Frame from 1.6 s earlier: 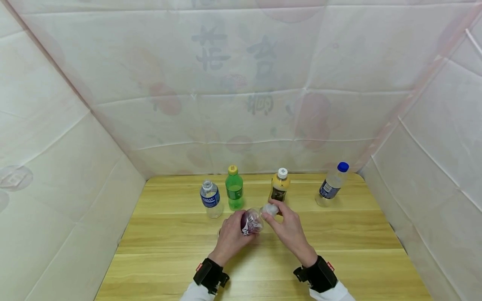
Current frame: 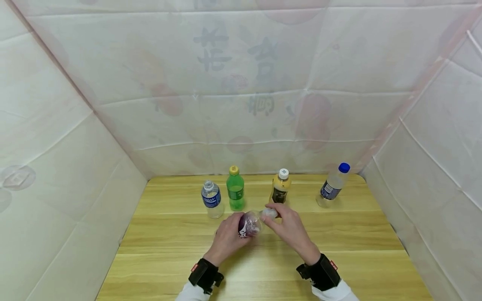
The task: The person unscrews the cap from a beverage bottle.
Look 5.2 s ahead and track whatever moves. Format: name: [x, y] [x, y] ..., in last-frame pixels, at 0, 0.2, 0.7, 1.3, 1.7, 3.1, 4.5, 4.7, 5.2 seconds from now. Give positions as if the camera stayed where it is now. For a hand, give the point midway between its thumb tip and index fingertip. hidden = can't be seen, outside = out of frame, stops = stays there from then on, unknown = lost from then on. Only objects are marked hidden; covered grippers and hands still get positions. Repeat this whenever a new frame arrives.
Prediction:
clear bottle with purple label: [245, 226] [245, 226] [245, 227] [241, 225] [237, 223] [232, 222] [225, 221] [217, 217] [194, 211]
translucent white bottle cap: [269, 213] [268, 214] [269, 215] [276, 212] [278, 217] [275, 233] stops
left hand: [245, 229] [246, 230] [247, 231] [242, 228] [238, 226] [233, 225] [227, 223] [218, 219] [193, 210]
right hand: [261, 214] [260, 215] [261, 218] [268, 215] [272, 218] [270, 235] [274, 225] [281, 221] [287, 217]

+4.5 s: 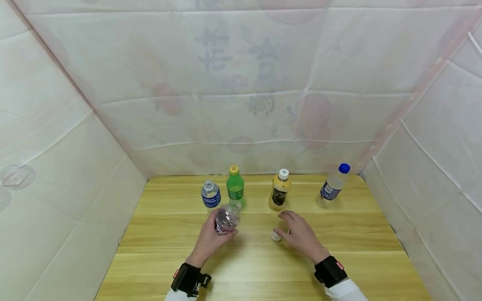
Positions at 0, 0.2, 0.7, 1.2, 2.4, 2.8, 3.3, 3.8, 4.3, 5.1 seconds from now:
clear bottle with purple label: [225, 221] [217, 217] [193, 211] [180, 204] [182, 201] stops
left hand: [226, 223] [218, 219] [193, 210] [175, 202] [176, 200] [165, 208] [184, 216] [202, 223] [210, 224] [208, 221]
right hand: [274, 225] [280, 221] [287, 217] [287, 218] [285, 218] [279, 216] [262, 210] [249, 195] [238, 185] [231, 181]

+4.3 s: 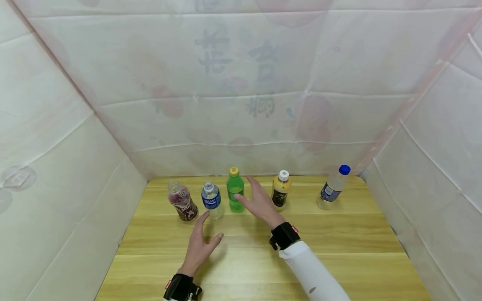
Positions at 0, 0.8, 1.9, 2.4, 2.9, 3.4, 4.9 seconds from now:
green plastic bottle: [235, 191] [236, 192] [244, 193] [251, 200] [253, 204] [257, 207] [249, 214]
yellow bottle cap: [234, 171] [234, 171] [247, 174] [261, 180] [273, 185] [280, 188] [270, 196]
left hand: [210, 225] [208, 223] [207, 218] [226, 215] [238, 212] [247, 213] [239, 223]
right hand: [238, 186] [231, 182] [238, 186] [248, 194] [255, 197] [259, 200] [275, 196]

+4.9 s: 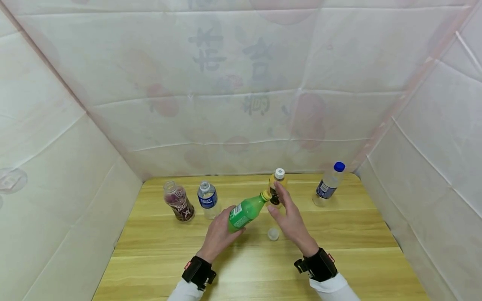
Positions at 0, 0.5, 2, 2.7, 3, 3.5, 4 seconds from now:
green plastic bottle: [246, 212] [244, 219] [245, 223] stops
yellow bottle cap: [266, 195] [267, 204] stops
left hand: [236, 222] [233, 229] [236, 228] [244, 224] [244, 224] stops
right hand: [271, 194] [271, 195] [263, 205] [262, 200] [260, 198] [257, 206] [257, 207]

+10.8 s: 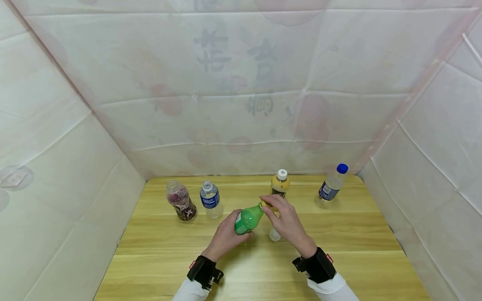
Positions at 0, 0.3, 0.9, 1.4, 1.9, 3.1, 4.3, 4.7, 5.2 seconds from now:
yellow bottle cap: [264, 204] [263, 203] [264, 203] [267, 206] [267, 207] [266, 206] [270, 202] [272, 209] [270, 223]
right hand: [258, 205] [259, 203] [261, 199] [262, 204] [261, 207] [262, 204] [265, 204] [267, 212] [263, 227]

